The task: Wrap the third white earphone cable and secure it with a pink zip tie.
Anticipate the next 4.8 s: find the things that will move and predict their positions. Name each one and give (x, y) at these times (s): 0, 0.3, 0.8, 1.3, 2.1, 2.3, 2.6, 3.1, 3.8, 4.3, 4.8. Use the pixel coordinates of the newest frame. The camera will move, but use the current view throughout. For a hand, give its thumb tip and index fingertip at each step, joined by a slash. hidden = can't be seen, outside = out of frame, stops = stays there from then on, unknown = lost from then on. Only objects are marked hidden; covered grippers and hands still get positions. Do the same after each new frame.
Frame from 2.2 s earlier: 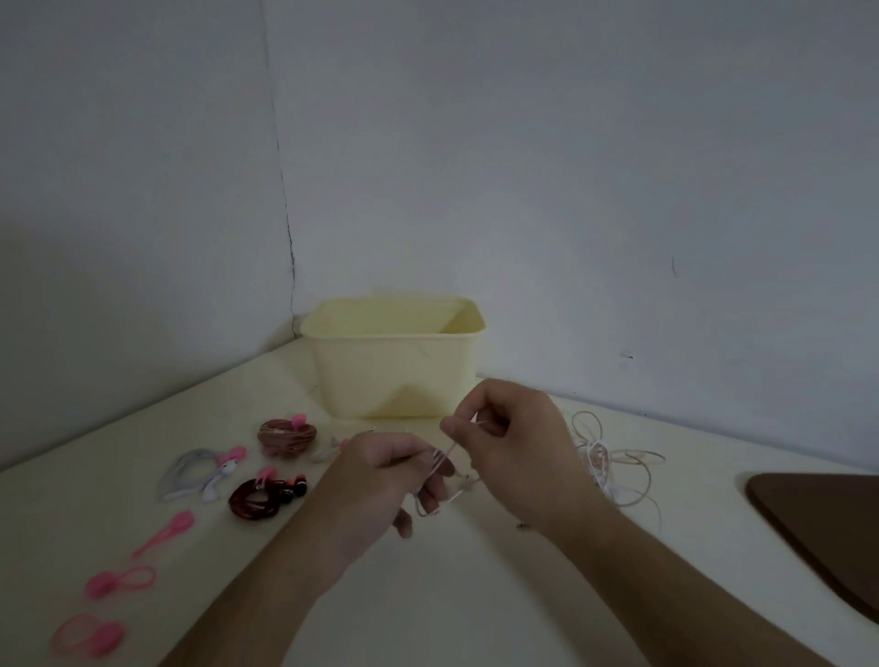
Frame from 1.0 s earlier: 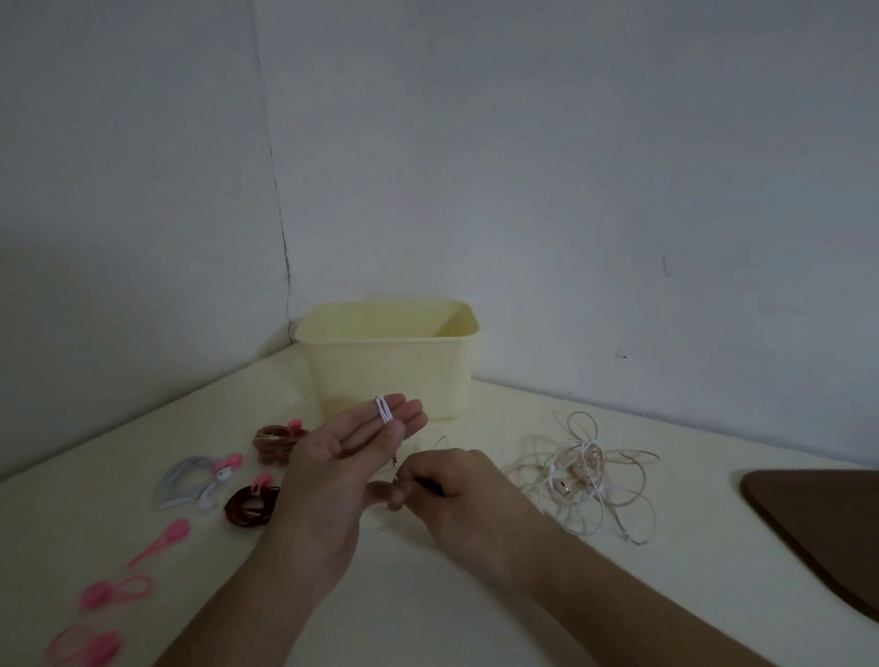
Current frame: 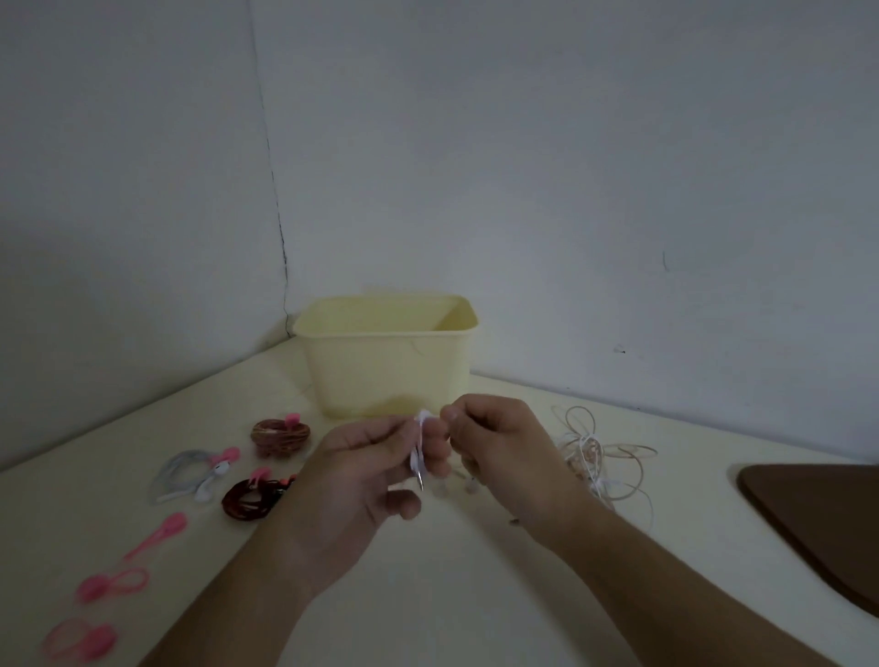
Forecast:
white earphones: (420, 447) (402, 430) (420, 471) (405, 430) (392, 421) (419, 458) (416, 445) (397, 441) (408, 436) (412, 439) (415, 452)
left hand: (419, 434)/(449, 437) (396, 414)/(424, 410) (424, 441)/(444, 468) (400, 420)/(423, 428) (384, 412)/(409, 399) (409, 436)/(433, 468) (419, 431)/(443, 448) (384, 401)/(392, 432) (402, 410)/(406, 440) (407, 415)/(406, 454) (411, 432)/(419, 463)
right hand: (446, 417)/(450, 450) (416, 457)/(426, 480) (440, 420)/(459, 439) (419, 450)/(424, 478) (418, 474)/(418, 499) (433, 448)/(438, 468) (438, 426)/(439, 454) (416, 469)/(395, 473) (416, 441)/(416, 458) (419, 449)/(408, 460) (411, 451)/(428, 454)

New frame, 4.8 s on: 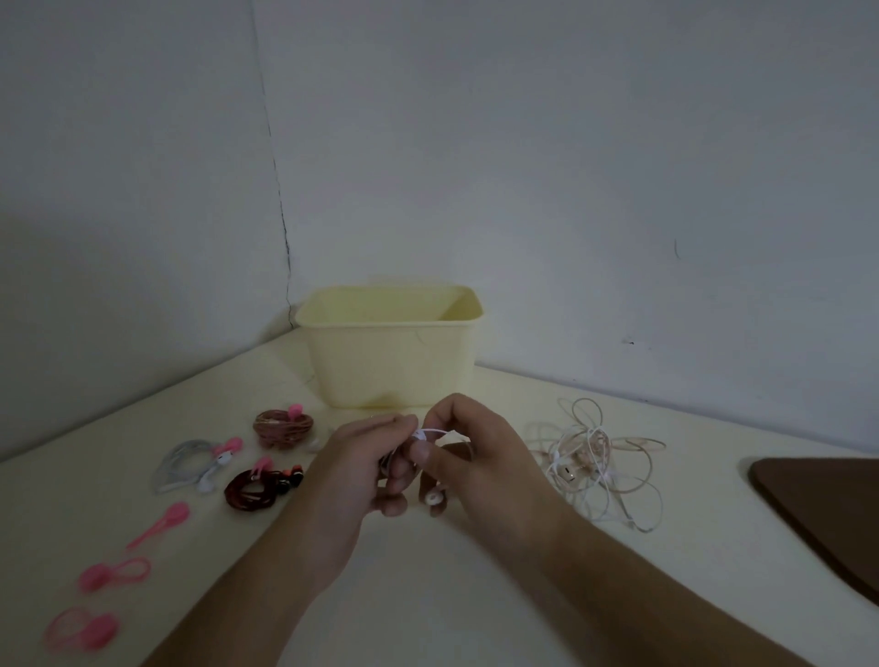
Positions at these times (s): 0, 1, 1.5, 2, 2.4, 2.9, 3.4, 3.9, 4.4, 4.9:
white earphones: (419, 443) (426, 446) (420, 458) (420, 445) (426, 441) (419, 436) (428, 437) (429, 437) (429, 440) (437, 491)
left hand: (414, 423)/(423, 454) (422, 431)/(442, 454) (434, 427)/(425, 463) (423, 422)/(412, 451) (426, 433)/(427, 456) (408, 409)/(410, 445) (414, 422)/(427, 451) (415, 417)/(432, 449) (415, 419)/(436, 425) (431, 455)/(433, 465)
right hand: (415, 442)/(432, 446) (428, 454)/(435, 439) (431, 445)/(426, 441) (467, 405)/(449, 434) (481, 417)/(469, 418) (430, 459)/(411, 434) (418, 432)/(430, 441) (423, 433)/(428, 446) (438, 427)/(446, 435) (436, 463)/(445, 465)

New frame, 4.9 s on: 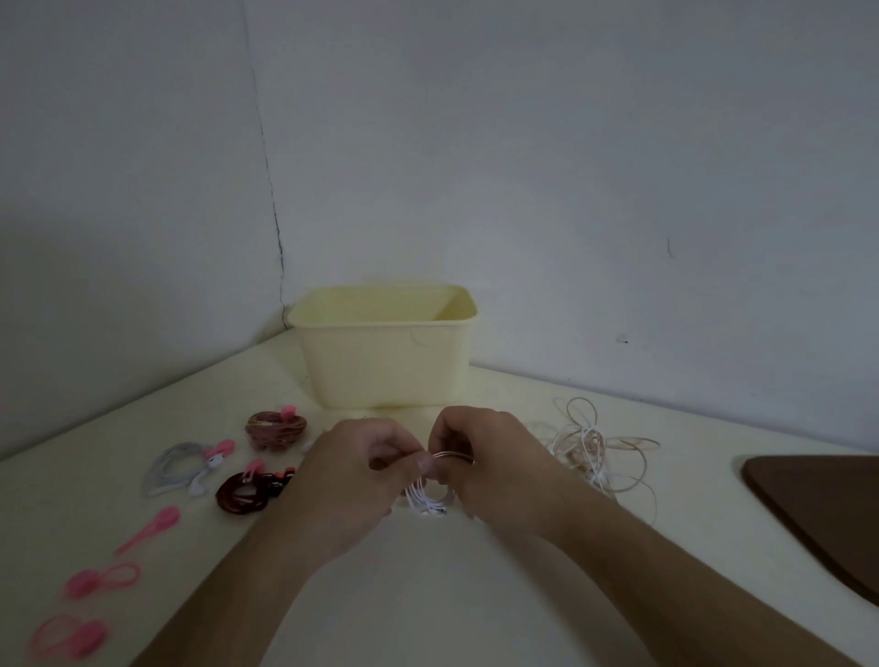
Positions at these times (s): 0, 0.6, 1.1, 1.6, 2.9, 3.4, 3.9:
white earphones: (431, 492) (425, 453) (420, 431) (419, 473) hidden hidden (432, 464)
pink zip tie: (152, 527) (152, 527) (152, 527) (152, 527) (152, 527) (130, 508) (367, 352)
left hand: (426, 455)/(428, 466) (408, 436)/(417, 429) (406, 420)/(410, 411) (417, 445)/(427, 436) unknown
right hand: (430, 464)/(440, 466) (438, 437)/(438, 440) (447, 422)/(433, 443) (433, 443)/(433, 469) (185, 512)/(110, 521) (161, 514)/(140, 483) (369, 373)/(374, 369)

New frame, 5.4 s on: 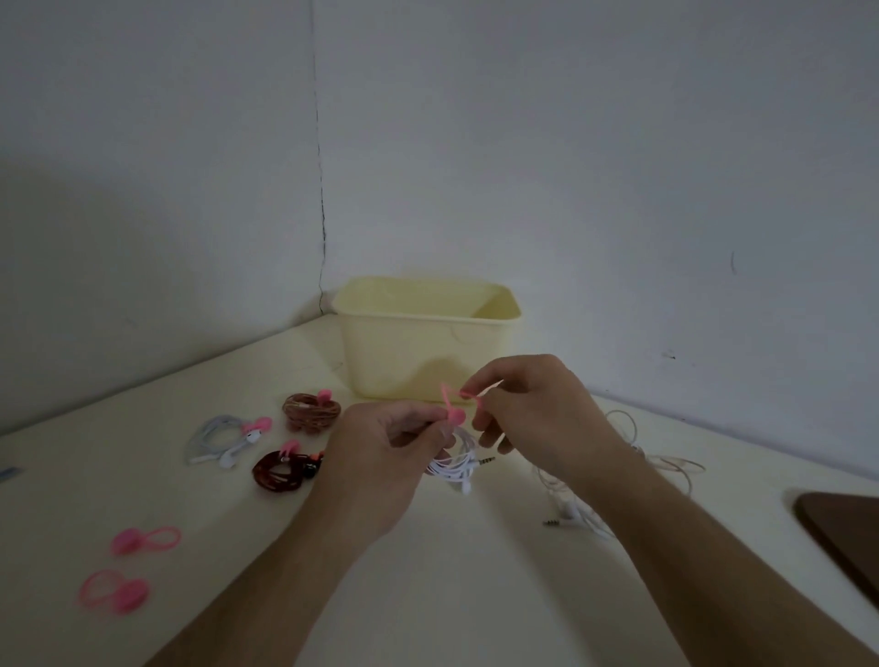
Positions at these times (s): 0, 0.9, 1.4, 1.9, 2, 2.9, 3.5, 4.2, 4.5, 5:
white earphones: (453, 461) (461, 467) (448, 456) (445, 454) (445, 454) (457, 458) (463, 471) (458, 444) (449, 441) (449, 452)
pink zip tie: (453, 408) (468, 399) (463, 408) (460, 421) (462, 424) (460, 404) (456, 419) (440, 398) (432, 396) (437, 403)
left hand: (453, 421)/(457, 413) (444, 437)/(462, 431) (439, 417)/(454, 406) (445, 418)/(458, 406) (445, 420)/(458, 408) (451, 427)/(455, 412) (465, 442)/(469, 439) (456, 417)/(455, 405) (450, 415)/(444, 400) (450, 420)/(450, 406)
right hand: (494, 397)/(465, 401) (457, 421)/(467, 419) (450, 430)/(461, 429) (457, 419)/(453, 433) (458, 422)/(456, 434) (462, 397)/(471, 420) (470, 403)/(467, 419) (459, 429)/(445, 436) (467, 415)/(436, 432) (455, 440)/(436, 442)

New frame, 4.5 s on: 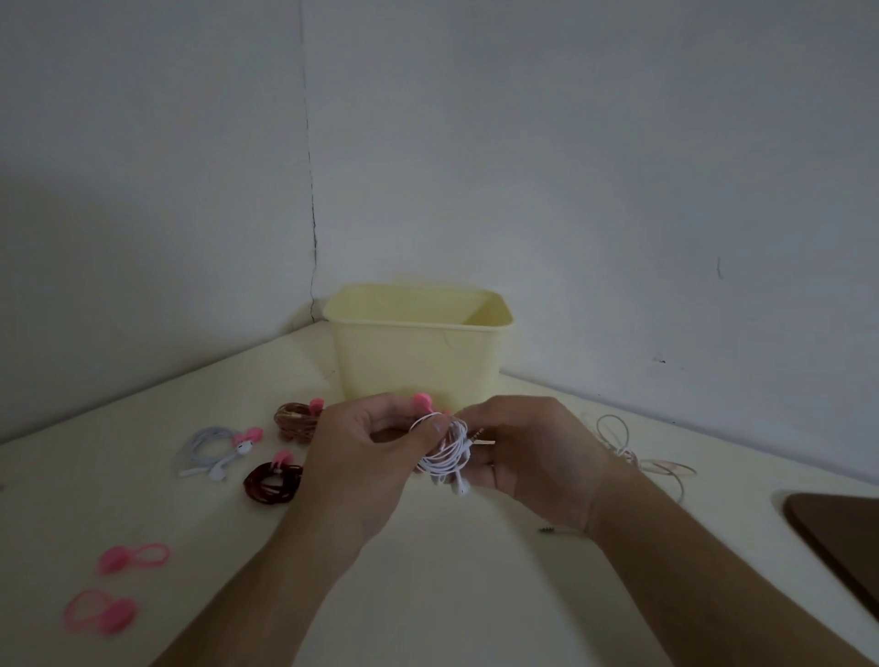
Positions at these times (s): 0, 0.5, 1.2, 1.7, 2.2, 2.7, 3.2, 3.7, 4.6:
white earphones: (442, 450) (442, 461) (446, 458) (446, 460) (430, 457) (423, 462) (422, 461) (437, 456) (441, 464)
pink zip tie: (424, 404) (430, 411) (429, 410) (432, 413) (414, 410) (417, 414) (418, 416) (426, 413) (453, 416)
left hand: (443, 424)/(437, 408) (443, 429)/(443, 415) (445, 424)/(442, 412) (448, 426)/(444, 418) (429, 423)/(435, 419) (428, 423)/(435, 424) (425, 427)/(442, 435) (427, 429)/(445, 427) (426, 440)/(460, 422)
right hand: (460, 423)/(429, 441) (449, 448)/(429, 451) (455, 444)/(443, 443) (458, 453)/(438, 434) (451, 439)/(448, 432) (443, 446)/(443, 434) (426, 435)/(429, 447) (445, 434)/(445, 435) (454, 416)/(453, 394)

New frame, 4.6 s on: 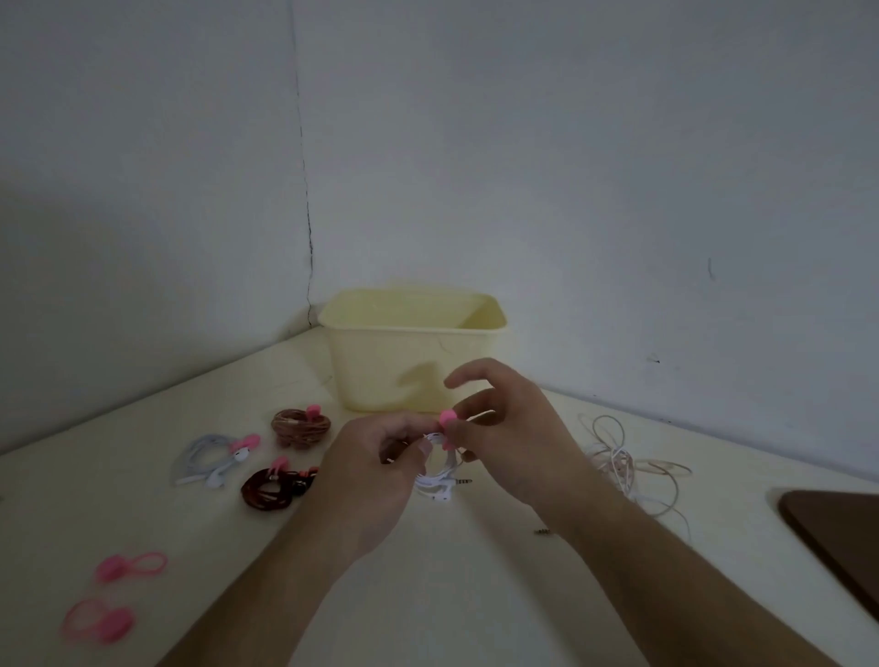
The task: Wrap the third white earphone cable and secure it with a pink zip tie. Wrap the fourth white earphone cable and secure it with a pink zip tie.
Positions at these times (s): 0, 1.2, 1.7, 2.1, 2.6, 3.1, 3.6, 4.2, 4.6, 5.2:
white earphones: (437, 468) (418, 402) (438, 426) (448, 432) stops
pink zip tie: (448, 419) (431, 371) (456, 401) (472, 423) stops
white earphones: (615, 469) (615, 469) (615, 469) (615, 469) (615, 469) (629, 451) (559, 463) (625, 454) (647, 473) (631, 467)
rose-gold earphones: (635, 477) (635, 477) (635, 477) (635, 477) (635, 477) (621, 483) (545, 543) (556, 442) (527, 524) (573, 589)
left hand: (422, 444)/(455, 425) (454, 499)/(443, 521) (453, 493)/(446, 512) (451, 489)/(458, 506) (439, 489)/(462, 505) (440, 486)/(463, 502) (515, 500)/(526, 493) (400, 429)/(411, 430) (372, 437)/(384, 438) (577, 554)/(592, 500)
right hand: (449, 420)/(448, 398) (434, 397)/(435, 395) (456, 406)/(458, 434) (534, 412)/(510, 401) (614, 500)/(589, 461) (703, 354)/(653, 388) (593, 388)/(550, 432) (722, 355)/(680, 386) (746, 366)/(713, 386) (642, 342)/(619, 376)

